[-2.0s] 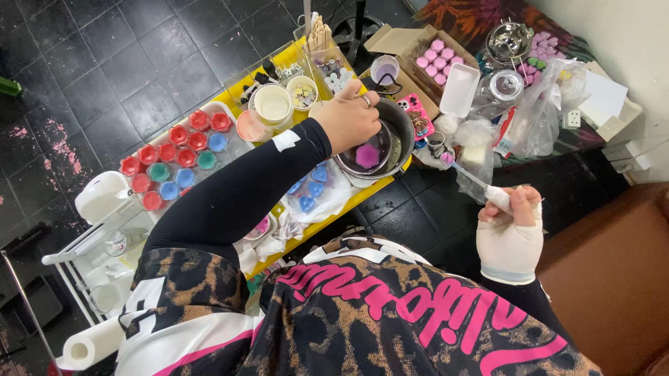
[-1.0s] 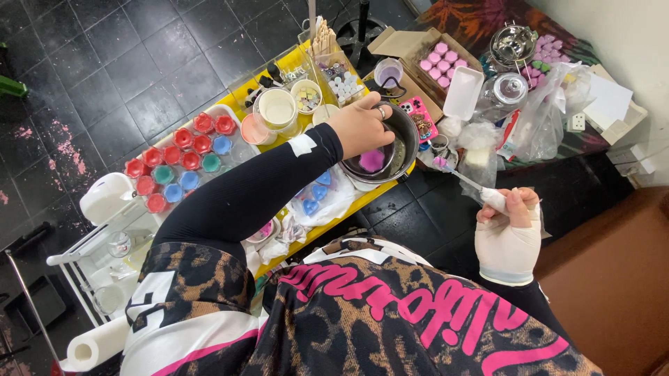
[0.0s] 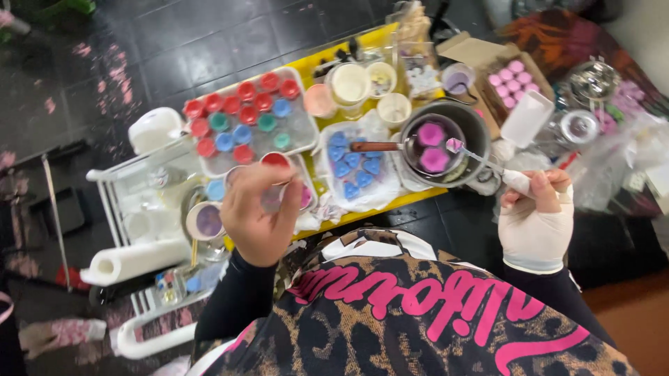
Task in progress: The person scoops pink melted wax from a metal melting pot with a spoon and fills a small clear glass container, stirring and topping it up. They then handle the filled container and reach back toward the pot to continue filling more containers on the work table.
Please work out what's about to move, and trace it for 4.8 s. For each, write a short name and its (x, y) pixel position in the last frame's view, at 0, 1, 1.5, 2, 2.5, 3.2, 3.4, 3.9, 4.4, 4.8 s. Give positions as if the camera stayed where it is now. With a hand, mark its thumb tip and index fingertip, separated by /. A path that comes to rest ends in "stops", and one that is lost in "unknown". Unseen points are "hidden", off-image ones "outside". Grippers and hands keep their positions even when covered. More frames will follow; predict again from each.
white-handled metal spoon: (499, 170) (421, 170) (413, 174) (416, 171) (445, 204) (368, 260) (361, 261) (332, 249) (332, 261) (326, 256)
small clear glass with pink wax residue: hidden (268, 196) (268, 200) (276, 213) (328, 217) (319, 208) (321, 205) (316, 200) (308, 208) (304, 204)
left hand: (300, 179)/(286, 174) (281, 204)/(255, 200) (284, 203)/(258, 202) (291, 213)/(262, 214) (341, 235)/(326, 185) (289, 204)/(317, 188) (289, 185)/(318, 179) (285, 173)/(317, 182) (280, 181)/(308, 183) (276, 180)/(300, 182)
right hand: (542, 179)/(548, 182) (459, 165)/(466, 170) (450, 168)/(455, 171) (447, 173)/(460, 173) (482, 219)/(500, 196) (389, 289)/(404, 286) (375, 288)/(387, 288) (341, 280)/(337, 286) (342, 296)/(346, 297) (331, 286)/(338, 288)

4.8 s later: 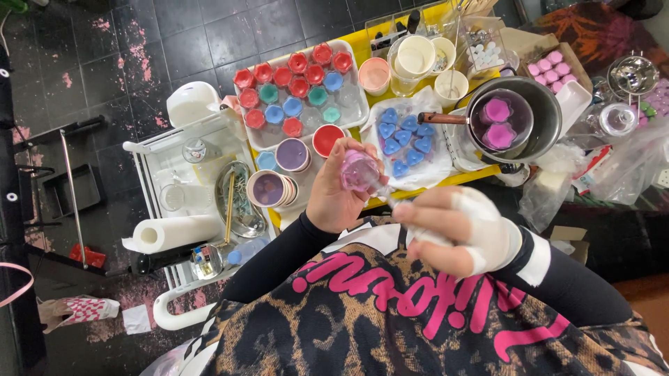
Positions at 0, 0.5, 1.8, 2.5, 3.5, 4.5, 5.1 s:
white-handled metal spoon: (402, 214) (402, 210) (403, 206) (372, 197) (366, 190) (379, 181) (379, 188)
small clear glass with pink wax residue: (360, 172) (359, 175) (363, 167) (346, 167) (334, 159) (326, 157) (333, 161)
left hand: (334, 146)/(357, 150) (333, 146)/(359, 152) (338, 136)/(358, 145) (325, 141)/(340, 146) (317, 133)/(331, 140) (289, 137)/(317, 140) (299, 137)/(330, 141)
right hand: (402, 247)/(422, 242) (408, 248)/(426, 250) (409, 238)/(428, 229) (384, 237)/(392, 225) (375, 221)/(380, 209) (392, 198)/(410, 189) (385, 207)/(396, 200)

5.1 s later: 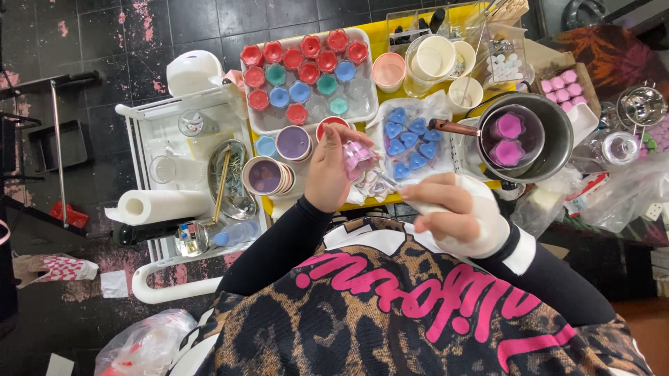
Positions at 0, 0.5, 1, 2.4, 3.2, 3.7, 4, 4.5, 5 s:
white-handled metal spoon: (408, 196) (399, 210) (388, 206) (390, 186) (406, 191) (398, 163) (407, 171) (404, 159) (398, 172)
small clear glass with pink wax residue: (356, 159) (355, 160) (353, 158) (354, 159) (347, 158) (326, 184) (327, 178) (330, 181) (333, 183)
left hand: (325, 129)/(355, 138) (326, 125)/(357, 139) (325, 120)/(355, 139) (328, 120)/(357, 142) (320, 123)/(347, 141) (300, 161)/(319, 164) (306, 160)/(322, 161) (313, 162)/(332, 161) (320, 162)/(337, 160)
right hand: (410, 217)/(427, 213) (408, 244)/(422, 237) (397, 241)/(407, 231) (394, 205)/(412, 199) (421, 214)/(438, 209) (412, 171)/(428, 164) (420, 178)/(434, 173) (398, 162)/(408, 159) (395, 174)/(402, 173)

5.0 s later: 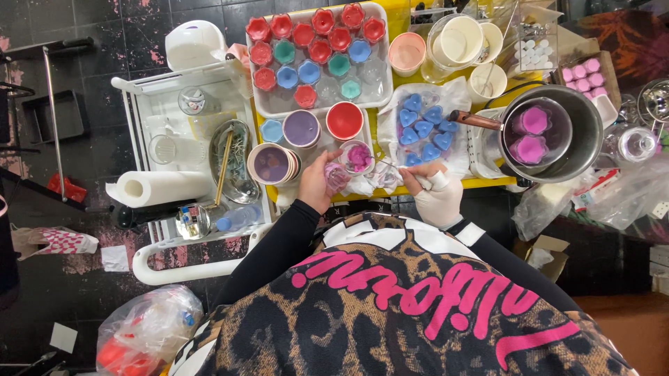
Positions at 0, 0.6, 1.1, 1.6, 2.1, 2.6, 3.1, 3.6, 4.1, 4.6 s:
white-handled metal spoon: (406, 170) (402, 166) (404, 161) (392, 173) (388, 173) (398, 158) (409, 160) (416, 166) (417, 164) (451, 172)
small clear glass with pink wax residue: (336, 175) (333, 174) (337, 176) (338, 178) (338, 180) (337, 178) (335, 179) (334, 180) (333, 178) (352, 160)
left hand: (323, 153)/(341, 152) (322, 151)/(338, 149) (326, 152)/(338, 146) (328, 151)/(341, 142) (327, 153)/(343, 153) (329, 154)/(344, 155) (329, 153)/(345, 153) (329, 153)/(344, 154) (319, 152)/(340, 156) (330, 140)/(354, 143)
right hand: (402, 173)/(409, 172) (398, 165)/(407, 167) (412, 164)/(424, 156) (402, 183)/(413, 178) (401, 183)/(412, 178) (409, 168)/(422, 159) (424, 168)/(441, 158) (433, 173)/(450, 166) (444, 165)/(450, 165) (470, 180)/(492, 171)

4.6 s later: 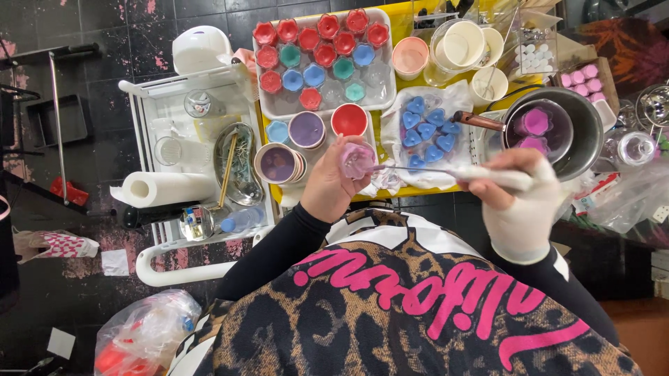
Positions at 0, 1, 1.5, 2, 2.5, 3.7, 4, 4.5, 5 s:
white-handled metal spoon: (455, 172) (421, 235) (418, 232) (421, 234) (418, 231) (438, 222) (429, 206) (428, 209) (426, 215)
small clear glass with pink wax residue: (356, 161) (375, 170) (375, 172) (379, 175) (380, 178) (373, 171) (375, 170) (373, 169) (369, 169)
left hand: (335, 141)/(359, 144) (355, 140)/(376, 139) (354, 139)/(375, 137) (361, 140)/(382, 141) (364, 143)/(382, 145) (347, 143)/(366, 137) (347, 144)/(368, 137) (343, 143)/(367, 137) (337, 142)/(361, 136)
right hand: (474, 179)/(496, 172) (419, 274)/(432, 255) (417, 274)/(430, 255) (421, 276)/(431, 257) (421, 278)/(429, 257) (436, 253)/(457, 242) (426, 231)/(443, 220) (425, 234)/(442, 221) (426, 240)/(443, 229)

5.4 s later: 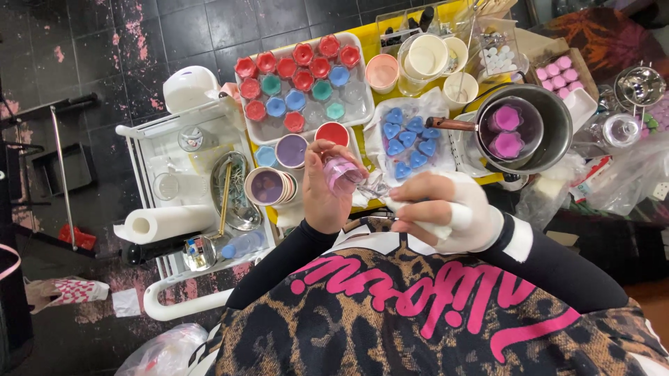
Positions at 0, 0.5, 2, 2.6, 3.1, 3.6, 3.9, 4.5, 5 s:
white-handled metal spoon: (393, 204) (428, 204) (412, 221) (417, 212) (412, 213) (411, 213) (404, 216) (395, 218) (389, 222)
small clear glass with pink wax residue: (344, 173) (354, 171) (353, 177) (354, 176) (352, 176) (354, 177) (359, 180) stops
left hand: (309, 156)/(331, 146) (328, 151)/(349, 151) (320, 155)/(350, 155) (322, 161)/(349, 158) (317, 158)/(347, 156) (318, 153)/(351, 157) (340, 152)/(358, 157) (346, 154)/(355, 160) (348, 158)/(357, 165)
right hand: (393, 226)/(403, 212) (439, 233)/(457, 217) (414, 244)/(427, 236) (424, 235)/(442, 223) (422, 239)/(437, 225) (418, 237)/(432, 224) (405, 245)/(414, 231) (404, 254)/(404, 236) (401, 255)/(402, 242)

